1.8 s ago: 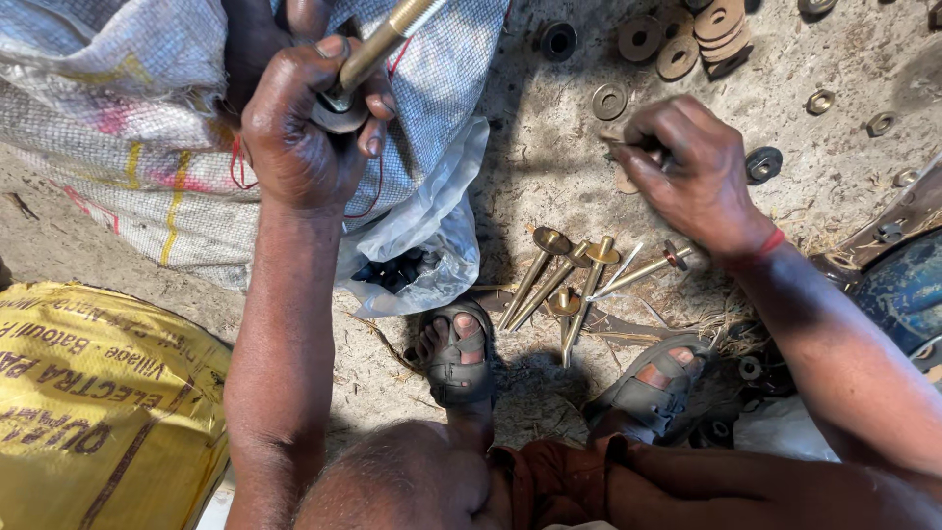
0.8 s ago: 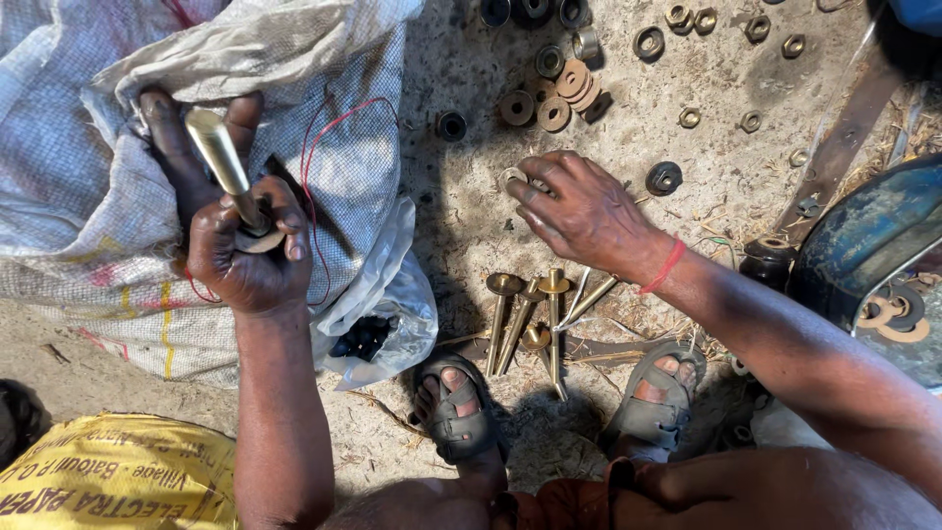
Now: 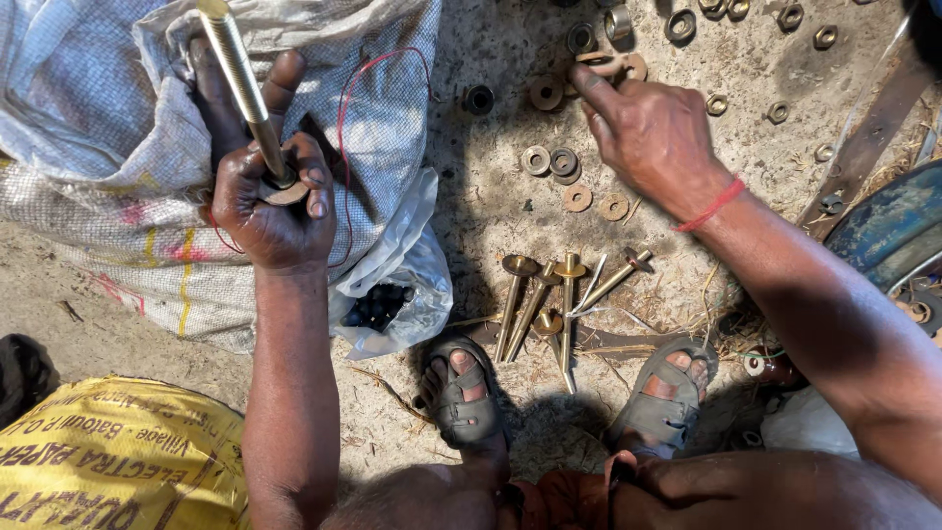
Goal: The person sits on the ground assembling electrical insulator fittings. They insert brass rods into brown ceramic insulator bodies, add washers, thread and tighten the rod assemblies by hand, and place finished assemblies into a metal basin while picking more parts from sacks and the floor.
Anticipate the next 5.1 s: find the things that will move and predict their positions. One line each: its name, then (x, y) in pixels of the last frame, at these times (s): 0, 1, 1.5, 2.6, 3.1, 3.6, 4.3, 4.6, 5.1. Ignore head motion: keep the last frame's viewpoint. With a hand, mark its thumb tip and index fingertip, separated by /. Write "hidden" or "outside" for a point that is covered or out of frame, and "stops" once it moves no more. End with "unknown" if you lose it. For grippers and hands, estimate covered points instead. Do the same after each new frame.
threaded brass rod: (244, 91) (317, 134) (586, 323) (547, 290) (405, 77) (423, 171) (585, 314) (623, 326) (628, 308)
small brown ceramic insulator: hidden hidden hidden hidden hidden outside (545, 368) (577, 373) (587, 351)
left hand: (255, 146)/(194, 49) (265, 189)/(298, 148) (560, 329)/(561, 334) (505, 309)/(526, 273) (380, 126)/(382, 93) (374, 227)/(412, 211) (510, 364)/(578, 325) (564, 391)/(583, 343) (587, 339)/(596, 325)
right hand: (598, 111)/(587, 82) (700, 134)/(703, 126) (621, 326)/(609, 306) (695, 221)/(700, 203) unknown

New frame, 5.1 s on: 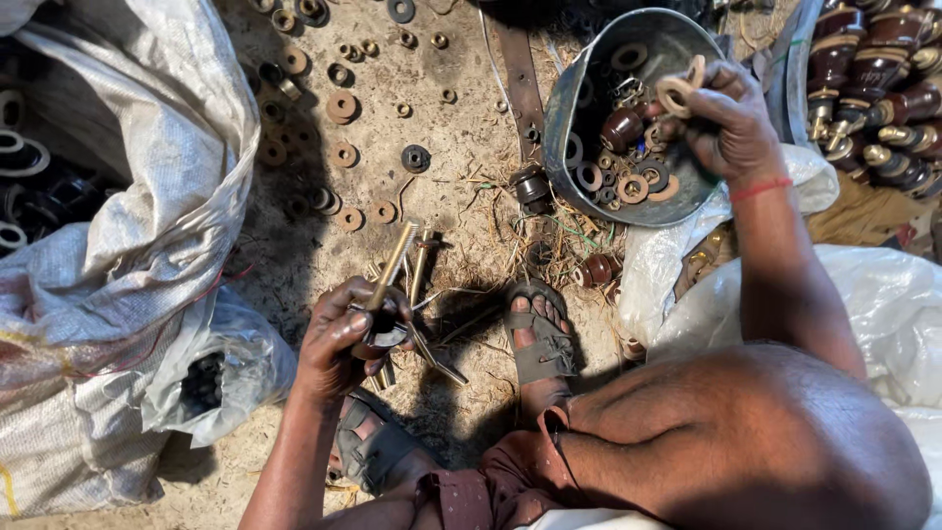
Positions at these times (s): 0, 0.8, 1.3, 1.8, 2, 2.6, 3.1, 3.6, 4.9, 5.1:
threaded brass rod: (389, 274) (385, 271) (151, 288) (149, 277) (192, 269) (261, 245) (226, 276) (206, 267) (271, 272) (319, 270)
small brown ceramic insulator: (377, 324) (340, 328) (176, 366) (192, 344) (219, 344) (279, 338) (242, 377) (212, 349) hidden hidden
pair of large fibre washers: (680, 91) (347, 317) (167, 344) (184, 318) (220, 318) (283, 312) (246, 356) (216, 330) hidden hidden
large brown ceramic insulator: hidden hidden hidden hidden (143, 144) (221, 134) (206, 317) (213, 292) (275, 321) (312, 316)
small tan fibre washer: hidden hidden hidden hidden hidden hidden hidden hidden (316, 120) (311, 232)
left hand: (360, 312)/(381, 302) (314, 323)/(362, 246) (140, 368)/(179, 312) (139, 316)/(185, 297) (174, 313)/(218, 305) (235, 305)/(273, 297) (176, 347)/(255, 306) (215, 353)/(201, 283) (263, 317)/(291, 297) (293, 313)/(329, 299)
right hand: (694, 90)/(684, 82) (382, 344)/(310, 291) (63, 129)/(75, 113) unknown

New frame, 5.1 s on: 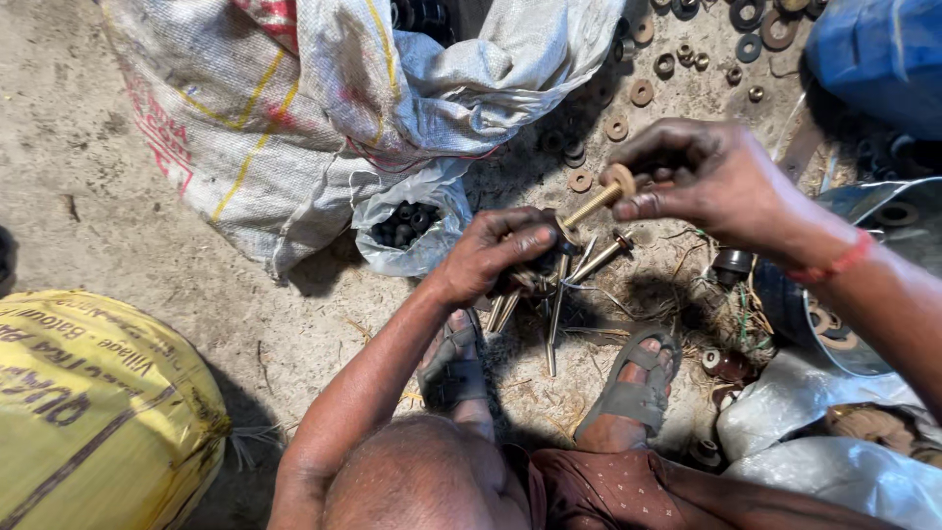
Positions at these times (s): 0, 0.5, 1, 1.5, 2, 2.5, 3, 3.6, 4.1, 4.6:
threaded brass rod: (581, 213) (633, 322) (622, 303) (572, 244) (553, 232) (573, 234) (576, 236) (579, 239) (637, 265) (653, 331)
large brown ceramic insulator: (542, 244) (590, 324) (581, 303) (537, 262) (524, 261) (546, 273) (582, 279) (542, 261) (585, 284) (604, 329)
small tan fibre washer: (618, 181) (665, 316) (609, 302) (560, 251) (540, 244) (560, 252) (562, 250) (565, 247) (614, 275) (635, 331)
small tan fibre washer: hidden hidden hidden hidden (587, 162) (587, 220) (580, 230) (571, 242) (622, 271) (645, 331)
black rubber cone bush: hidden hidden hidden hidden hidden hidden hidden (618, 175) (683, 253) (676, 334)
left hand: (542, 232)/(555, 240) (619, 354)/(606, 313) (603, 322)/(577, 292) (551, 269)/(544, 258) (528, 255)/(532, 254) (540, 251)/(555, 256) (579, 293)/(572, 250) (562, 285)/(559, 251) (604, 317)/(592, 272) (610, 362)/(610, 314)
right hand: (632, 206)/(625, 169) (665, 350)/(658, 321) (626, 318)/(620, 296) (672, 127)/(670, 121) (583, 163)/(583, 159) (592, 228)/(576, 212) (495, 238)/(463, 220) (615, 197)/(601, 164) (685, 273)/(685, 239) (684, 350)/(679, 322)

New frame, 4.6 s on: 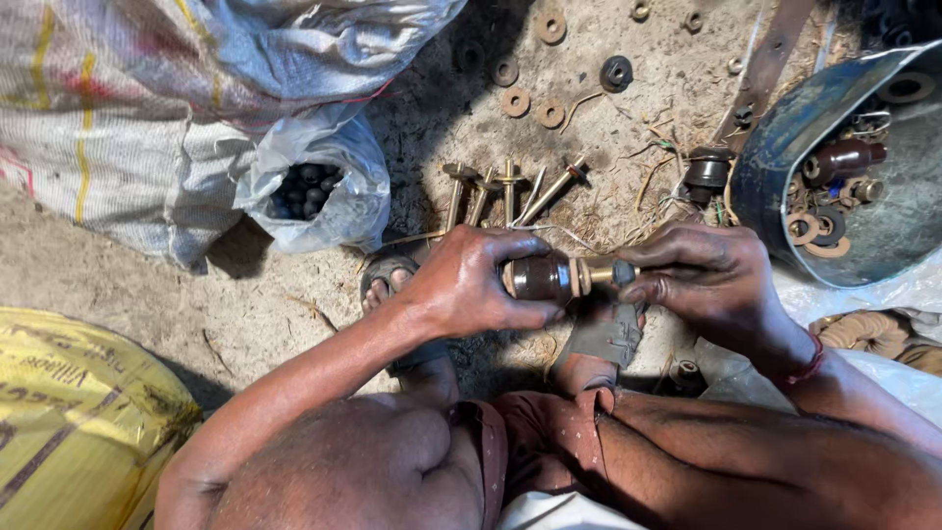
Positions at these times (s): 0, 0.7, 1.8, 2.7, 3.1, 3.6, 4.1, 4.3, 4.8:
threaded brass rod: (593, 274) (545, 199) (497, 153) (514, 167) (547, 185) (518, 183) (530, 182) (528, 183) (532, 205)
large brown ceramic insulator: (539, 278) (522, 208) (472, 191) (482, 197) (509, 209) (481, 214) (491, 211) (487, 213) (487, 224)
small tan fibre washer: (574, 277) (557, 194) (489, 168) (504, 177) (533, 195) (504, 197) (515, 195) (513, 195) (518, 211)
small tan fibre washer: (584, 275) (562, 191) (491, 162) (509, 173) (540, 191) (510, 192) (521, 189) (519, 190) (526, 208)
black rubber cone bush: (623, 272) (574, 190) (497, 153) (516, 165) (548, 183) (516, 184) (528, 183) (526, 185) (536, 204)
brass cap washer: hidden hidden hidden (609, 71) (579, 166) (525, 177) (536, 178) (533, 177) (547, 197)
brass nut: hidden hidden hidden (741, 66) (741, 66) (697, 88) (650, 112) (630, 122) (579, 195)
left hand: (545, 316)/(547, 259) (525, 199)/(537, 201) (474, 189)/(486, 178) (492, 208)/(487, 180) (517, 226)/(517, 198) (492, 223)/(492, 194) (500, 225)/(490, 190) (498, 226)/(488, 194) (506, 231)/(502, 207)
right hand: (632, 289)/(626, 258) (597, 174)/(579, 171) outside (608, 59)/(611, 51) (606, 174)/(609, 157) (710, 61)/(719, 30) (721, 71)/(743, 38) (626, 118)/(615, 122) (587, 204)/(578, 185)

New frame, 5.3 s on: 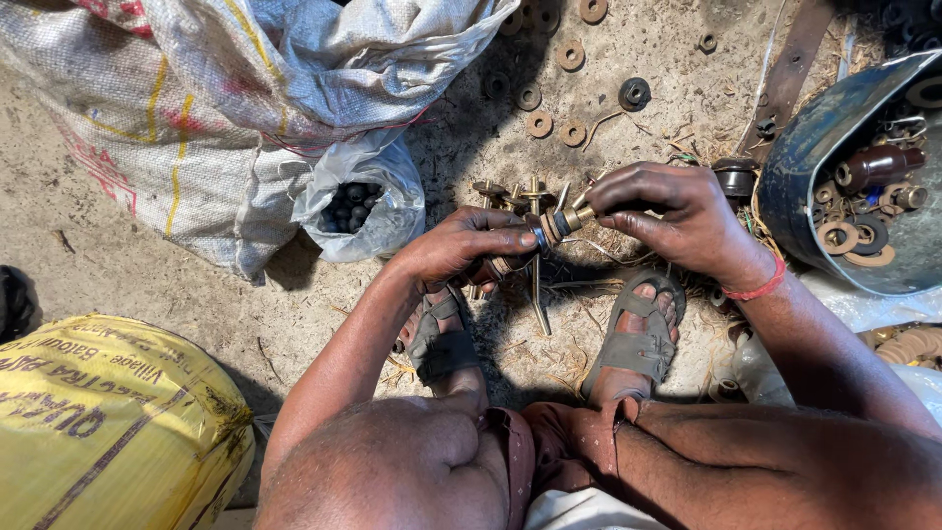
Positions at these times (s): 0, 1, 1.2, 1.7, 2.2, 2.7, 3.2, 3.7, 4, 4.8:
threaded brass rod: (559, 224) (565, 217) (567, 219) (561, 224) (645, 247) hidden hidden hidden hidden hidden
large brown ceramic insulator: (518, 244) (524, 238) (525, 239) (524, 238) (626, 249) hidden hidden hidden hidden hidden
left hand: (528, 239)/(536, 242) (540, 242)/(541, 229) (537, 243)/(539, 232) (534, 246)/(532, 229) (641, 294)/(668, 214) (583, 113)/(597, 69) (680, 148)/(678, 112) (920, 365)/outside (882, 471)/outside (860, 459)/outside
right hand: (606, 225)/(598, 207) (621, 198)/(606, 181) (623, 181)/(610, 173) (636, 170)/(613, 170) (639, 297)/(628, 217) outside outside outside (760, 508)/(760, 496) (766, 458)/(790, 450)

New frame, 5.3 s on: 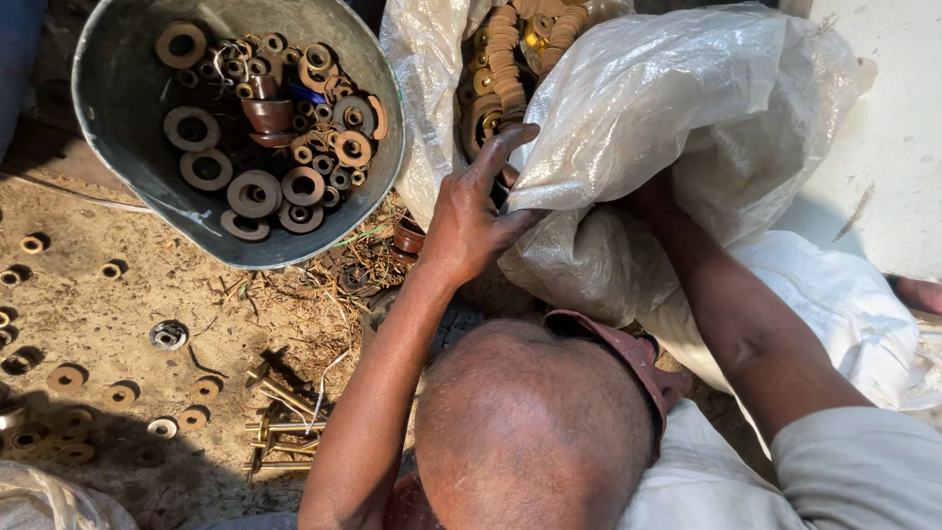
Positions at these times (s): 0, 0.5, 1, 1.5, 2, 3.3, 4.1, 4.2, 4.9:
white plastic bag of nuts: (670, 140) (665, 152) (673, 147) (662, 151) (509, 154) (425, 246) hidden hidden hidden
threaded brass rod: hidden hidden hidden hidden hidden (311, 371) (273, 419) (279, 422) (299, 450)
left hand: (546, 215)/(532, 129) (540, 215)/(527, 131) (560, 207)/(548, 124) (555, 200)/(545, 116) (521, 147)/(491, 95) (364, 446)/(372, 439) (246, 435)/(284, 399) (257, 440)/(291, 410) (313, 479)/(317, 458)
right hand: (605, 178)/(613, 149) (609, 168)/(620, 145) (636, 146)/(651, 130) (622, 133)/(634, 121) (569, 172)/(569, 157) (298, 334)/(280, 343) (269, 445)/(252, 435) (269, 416)/(256, 408) (193, 201)/(196, 193)

